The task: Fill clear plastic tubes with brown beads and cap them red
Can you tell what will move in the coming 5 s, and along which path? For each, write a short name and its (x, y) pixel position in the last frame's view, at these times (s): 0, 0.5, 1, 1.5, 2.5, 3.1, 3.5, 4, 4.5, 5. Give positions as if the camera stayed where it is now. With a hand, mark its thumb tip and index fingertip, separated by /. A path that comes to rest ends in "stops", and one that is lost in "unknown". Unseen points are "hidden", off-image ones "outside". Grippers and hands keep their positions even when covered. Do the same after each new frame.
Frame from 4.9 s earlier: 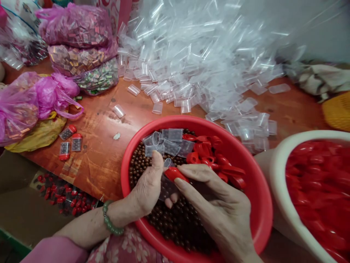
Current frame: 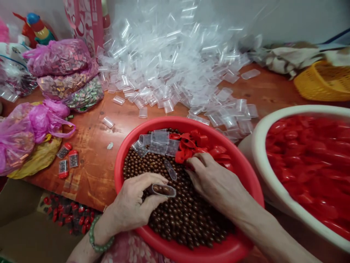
clear plastic tube: (160, 191) (157, 186) (159, 188) (148, 182) (148, 181) (157, 187) (156, 186) (158, 189) (159, 190) (163, 195)
red plastic cap: (189, 165) (187, 188) (180, 184) (181, 185) (157, 207) (166, 177) (167, 177) (161, 181) (162, 181) (166, 187)
left hand: (167, 196)/(171, 190) (168, 191)/(169, 185) (177, 196)/(168, 191) (171, 192)/(158, 183) (158, 182)/(156, 182) (167, 193)/(168, 187) (167, 192)/(167, 187) (169, 196)/(175, 187) (167, 197)/(164, 195) (170, 204)/(169, 201)
right hand: (191, 169)/(188, 166) (188, 176)/(182, 176) (186, 176)/(181, 173) (186, 182)/(183, 178) (160, 211)/(156, 208) (171, 181)/(165, 175) (171, 182)/(167, 175) (165, 185)/(162, 180) (164, 185)/(160, 186) (169, 193)/(164, 192)

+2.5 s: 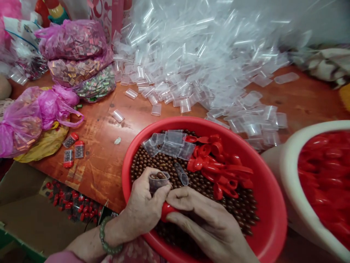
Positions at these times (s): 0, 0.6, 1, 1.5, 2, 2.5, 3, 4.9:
clear plastic tube: (158, 183) (167, 189) (166, 189) (168, 192) (169, 193) (173, 199) (173, 200) (77, 212)
red plastic cap: (168, 212) (182, 182) (185, 182) (175, 184) (174, 185) (178, 192) (179, 192) (87, 210)
left hand: (170, 185)/(168, 184) (179, 198)/(179, 191) (179, 197)/(179, 191) (181, 202)/(188, 192) (177, 202)/(174, 199) (181, 210)/(179, 206) (182, 211)/(183, 205) (80, 217)/(78, 210)
right hand: (170, 216)/(167, 213) (187, 186)/(181, 179) (188, 188)/(186, 180) (178, 189)/(178, 185) (177, 189)/(174, 190) (182, 198)/(178, 197) (175, 202)/(174, 190) (183, 181)/(173, 171)

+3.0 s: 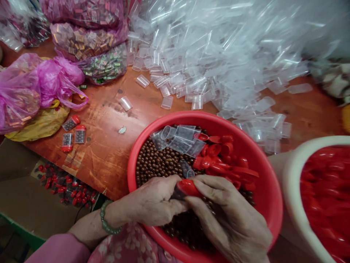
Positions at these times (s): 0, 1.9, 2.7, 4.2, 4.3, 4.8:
clear plastic tube: (180, 194) (73, 197) hidden hidden hidden hidden
red plastic cap: (189, 187) (84, 196) hidden hidden hidden hidden
clear plastic tube: (187, 169) (189, 172) (189, 160) (181, 184) (179, 185) (179, 179)
red plastic cap: hidden hidden hidden (197, 154) (200, 154) (212, 162)
left hand: (189, 206)/(191, 200) (76, 203)/(74, 196) (172, 183)/(172, 182) (191, 194)/(194, 188) (190, 196)/(191, 187) (192, 194)/(190, 189)
right hand: (183, 197)/(188, 185) (188, 177)/(179, 165) (179, 162)/(183, 159) (189, 157)/(198, 154) (196, 157)/(199, 156) (240, 172)/(227, 167)

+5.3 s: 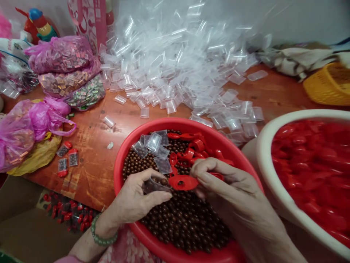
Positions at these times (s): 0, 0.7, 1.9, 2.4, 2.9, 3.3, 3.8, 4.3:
clear plastic tube: (157, 186) (146, 179) (147, 185) (151, 187) (148, 184) (145, 186) (145, 185) (154, 194)
red plastic cap: (183, 183) (166, 179) (168, 190) (160, 180) (159, 177) (149, 178) (146, 177) (151, 181)
left hand: (175, 196)/(169, 186) (168, 186)/(164, 177) (170, 192)/(167, 190) (178, 198)/(167, 193) (175, 196)/(165, 193) (174, 204)/(162, 199) (168, 192)/(160, 197) (144, 166)/(168, 184)
right hand: (194, 170)/(199, 182) (165, 182)/(165, 178) (163, 196)/(159, 184) (166, 182)/(152, 173) (165, 181)/(152, 167) (153, 184)/(141, 174) (142, 199)/(143, 169) (148, 196)/(140, 173)

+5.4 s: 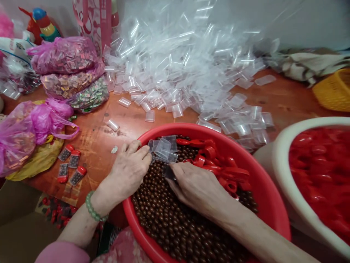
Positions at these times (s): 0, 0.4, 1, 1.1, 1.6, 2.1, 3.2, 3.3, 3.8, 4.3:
clear plastic tube: (170, 172) (169, 183) (166, 203) (171, 202) (180, 199) (165, 200) (165, 192) (170, 194) (169, 193) (164, 189)
red plastic cap: hidden hidden (194, 179) (194, 179) (193, 179) (193, 179) (185, 192) (193, 193) (196, 192) (204, 169)
left hand: (147, 161)/(150, 159) (155, 164)/(151, 166) (147, 166)/(150, 171) (146, 167)/(151, 172) (179, 208)/(185, 176) (173, 208)/(178, 201) (173, 200)/(178, 193) (174, 201)/(178, 193) (173, 199)/(179, 191) (174, 197)/(175, 191)
right hand: (171, 175)/(172, 177) (185, 193)/(174, 193) (169, 214)/(157, 198) (172, 211)/(160, 192) (184, 208)/(169, 196) (196, 178)/(188, 177) (183, 188)/(188, 196) (190, 189)/(196, 197) (191, 187)/(199, 197) (194, 173)/(187, 165)

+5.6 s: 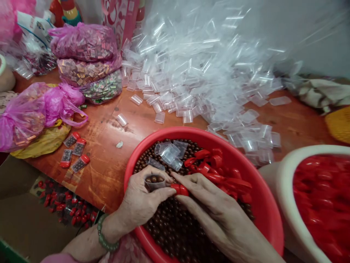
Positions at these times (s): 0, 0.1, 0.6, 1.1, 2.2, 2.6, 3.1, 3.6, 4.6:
clear plastic tube: (156, 183) (159, 186) (165, 192) (167, 193) (172, 198) (172, 201) (171, 221) (138, 233) hidden
red plastic cap: (180, 189) (186, 185) (176, 184) (172, 186) (176, 191) (178, 194) (177, 206) (142, 217) hidden
clear plastic tube: (156, 164) (156, 164) (156, 164) (156, 164) (156, 164) (156, 164) (156, 164) (156, 164) (158, 192)
left hand: (177, 191)/(170, 185) (178, 192)/(173, 187) (185, 202)/(180, 197) (183, 205)/(193, 198) (185, 209)/(190, 201) (213, 225)/(199, 220) (169, 180)/(199, 207) (133, 203)/(151, 226) (118, 204)/(120, 191)
right hand: (181, 193)/(167, 173) (186, 190)/(177, 168) (179, 192)/(174, 186) (171, 206)/(165, 178) (178, 201)/(172, 185) (167, 210)/(177, 177) (167, 218)/(167, 190) (155, 230)/(146, 190) (160, 198)/(147, 189)

